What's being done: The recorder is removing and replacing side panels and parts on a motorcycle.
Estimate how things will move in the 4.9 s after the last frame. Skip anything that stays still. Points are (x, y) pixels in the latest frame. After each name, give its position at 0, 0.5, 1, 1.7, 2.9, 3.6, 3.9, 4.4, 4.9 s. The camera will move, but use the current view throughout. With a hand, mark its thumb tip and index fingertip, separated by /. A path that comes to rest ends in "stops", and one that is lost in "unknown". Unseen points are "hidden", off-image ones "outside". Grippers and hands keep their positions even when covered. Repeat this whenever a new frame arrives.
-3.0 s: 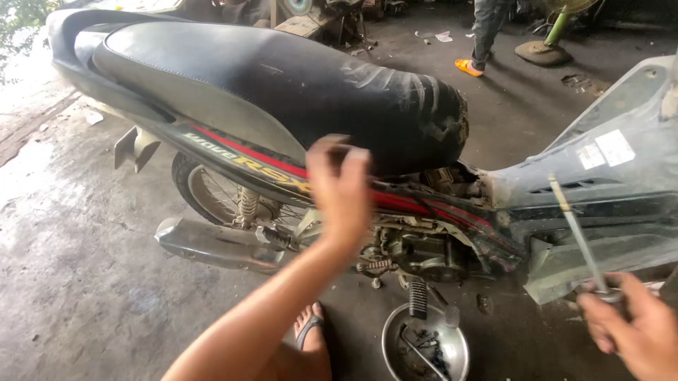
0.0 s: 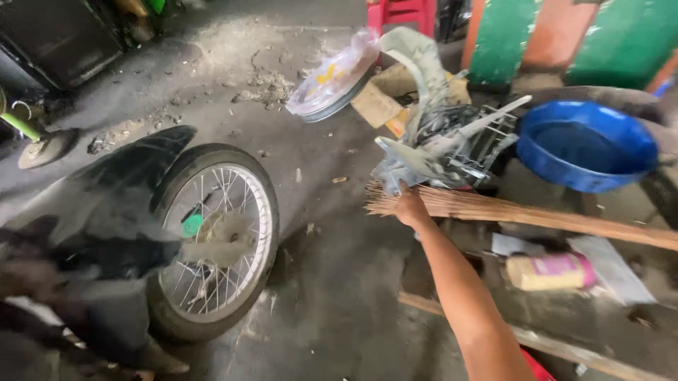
grey plastic side panel: (445, 143) (447, 142) (363, 181) (331, 270) outside outside outside outside outside
long metal socket wrench: hidden (417, 199) hidden hidden outside outside hidden outside outside
right hand: (402, 202)/(403, 177) (410, 176)/(409, 172) (365, 234)/(361, 220) (336, 347)/(329, 343) outside outside outside outside outside

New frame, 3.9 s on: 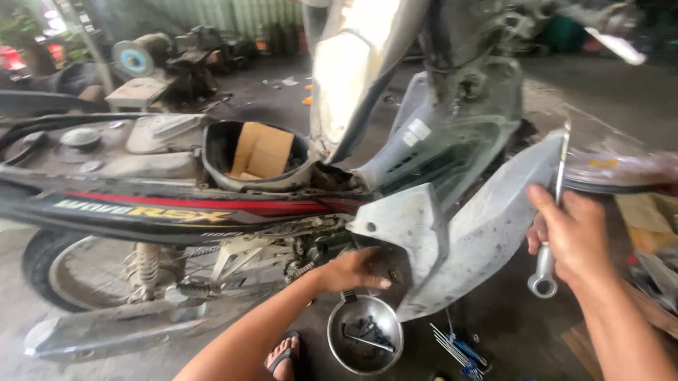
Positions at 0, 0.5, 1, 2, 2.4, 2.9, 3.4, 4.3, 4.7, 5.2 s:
grey plastic side panel: (466, 238) (381, 260) (328, 283) (262, 291) (256, 274) (259, 240) (277, 263) (313, 287) (294, 273) (272, 252)
long metal socket wrench: (553, 217) (445, 231) (341, 283) (337, 346) (335, 375) (335, 375) hidden hidden hidden hidden
left hand: (384, 291)/(377, 254) (328, 280)/(339, 287) (344, 311)/(326, 276) (241, 309)/(248, 288) (206, 301)/(201, 284) (209, 270)/(195, 262) (228, 296)/(214, 288) (260, 342)/(279, 335) (244, 307)/(244, 301) (221, 281)/(218, 262)
right hand: (528, 194)/(535, 218) (430, 223)/(438, 235) (346, 294)/(358, 277) outside (360, 302)/(346, 305) (365, 240)/(358, 228) (361, 251)/(339, 256) (369, 252)/(343, 250) (367, 248)/(346, 244) (344, 243)/(333, 242)

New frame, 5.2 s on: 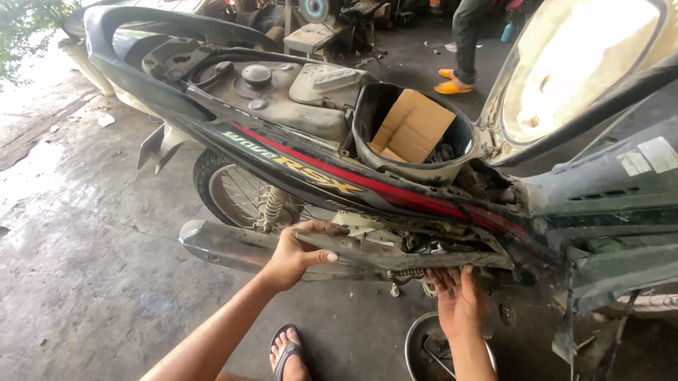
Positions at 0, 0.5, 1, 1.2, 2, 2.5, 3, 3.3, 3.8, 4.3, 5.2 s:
grey plastic side panel: (397, 254) (407, 246) (406, 243) (409, 242) (409, 247) (403, 244) (406, 236) (400, 235) (397, 236) (396, 234) (397, 230)
left hand: (335, 259)/(338, 236) (349, 237)/(338, 217) (352, 233)/(325, 213) (355, 230)/(332, 208) (360, 239)/(344, 215) (360, 237)/(347, 215) (363, 232)/(345, 212) (358, 233)/(340, 215) (351, 236)/(334, 224) (352, 232)/(337, 213) (356, 229)/(326, 225)
right hand: (472, 269)/(455, 257) (465, 260)/(457, 256) (457, 254)/(452, 255) (458, 254)/(453, 261) (481, 261)/(464, 255) (490, 256)/(468, 245) (472, 245)/(456, 248) (469, 239)/(464, 244) (483, 247)/(469, 247) (476, 252)/(458, 249) (452, 236)/(467, 241)

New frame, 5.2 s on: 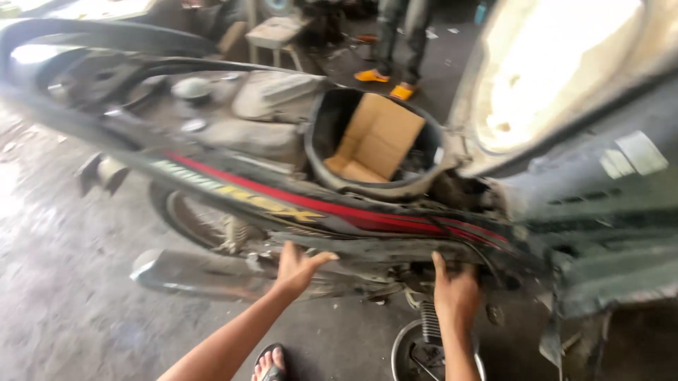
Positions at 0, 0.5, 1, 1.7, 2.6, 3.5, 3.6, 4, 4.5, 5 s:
grey plastic side panel: (376, 252) (406, 253) (401, 257) (379, 272) (379, 264) (385, 261) stops
left hand: (333, 256)/(301, 252) (333, 255)/(306, 236) (323, 252)/(308, 231) (298, 250)/(296, 246) (312, 251)/(292, 242) (312, 250)/(288, 242) (312, 249)/(279, 232) (306, 248)/(296, 226) (308, 250)/(302, 225) (314, 250)/(311, 234)
right hand: (434, 255)/(450, 255) (307, 258)/(335, 202) (302, 259)/(334, 204) (460, 264)/(478, 269) (444, 266)/(471, 252) (447, 261)/(480, 254) (445, 261)/(479, 250) (443, 262)/(479, 244) (439, 255)/(476, 239) (439, 272)/(472, 253)

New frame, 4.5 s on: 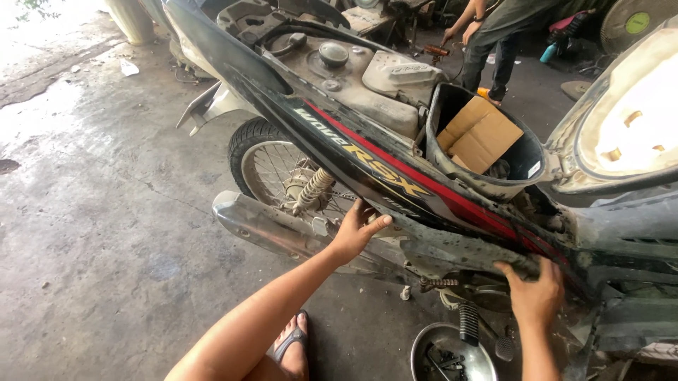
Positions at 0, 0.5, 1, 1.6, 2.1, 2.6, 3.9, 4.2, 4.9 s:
left hand: (389, 217)/(380, 195) (391, 220)/(381, 207) (394, 219)/(378, 212) (390, 219)/(382, 203) (387, 220)/(381, 207) (381, 219)/(376, 210) (387, 222)/(379, 203) stops
right hand: (497, 264)/(535, 260) (487, 281)/(520, 274) (490, 269)/(534, 265) (474, 273)/(473, 286) (456, 269)/(446, 274) (454, 265)/(449, 270) (417, 298)/(437, 293) (403, 309)/(425, 294) (489, 281)/(482, 291)

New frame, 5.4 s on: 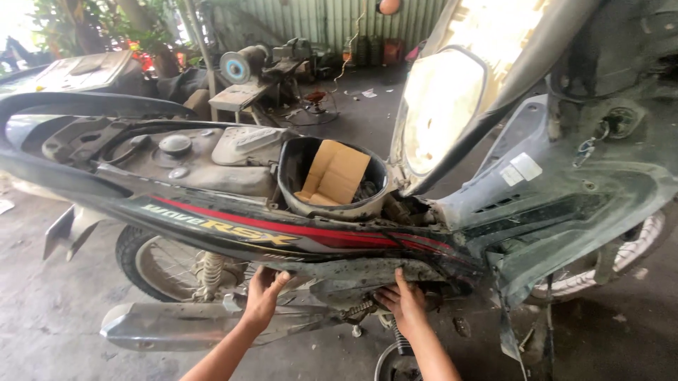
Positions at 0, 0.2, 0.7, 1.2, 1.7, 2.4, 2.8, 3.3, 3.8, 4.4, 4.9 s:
grey plastic side panel: (350, 276) (353, 280) (359, 281) (348, 268) (341, 267) (347, 277) (358, 271) (363, 271) (365, 275) (373, 282) (368, 288)
left hand: (287, 275)/(283, 263) (286, 276)/(283, 265) (285, 276)/(279, 269) (281, 264)/(274, 257) (274, 263)/(270, 254) (274, 270)/(272, 251) (283, 268)/(276, 259) (273, 259)/(276, 252) (282, 271)/(284, 267) (300, 273)/(288, 263) (307, 271)/(306, 264)
right hand: (399, 273)/(397, 278) (395, 281)/(393, 283) (382, 287)/(395, 285) (376, 276)/(381, 275) (372, 275)/(366, 282) (377, 283)/(380, 305) (381, 282)/(382, 282) (385, 281)/(390, 278) (381, 280)/(385, 296) (389, 289)/(391, 290) (386, 293)/(387, 292)

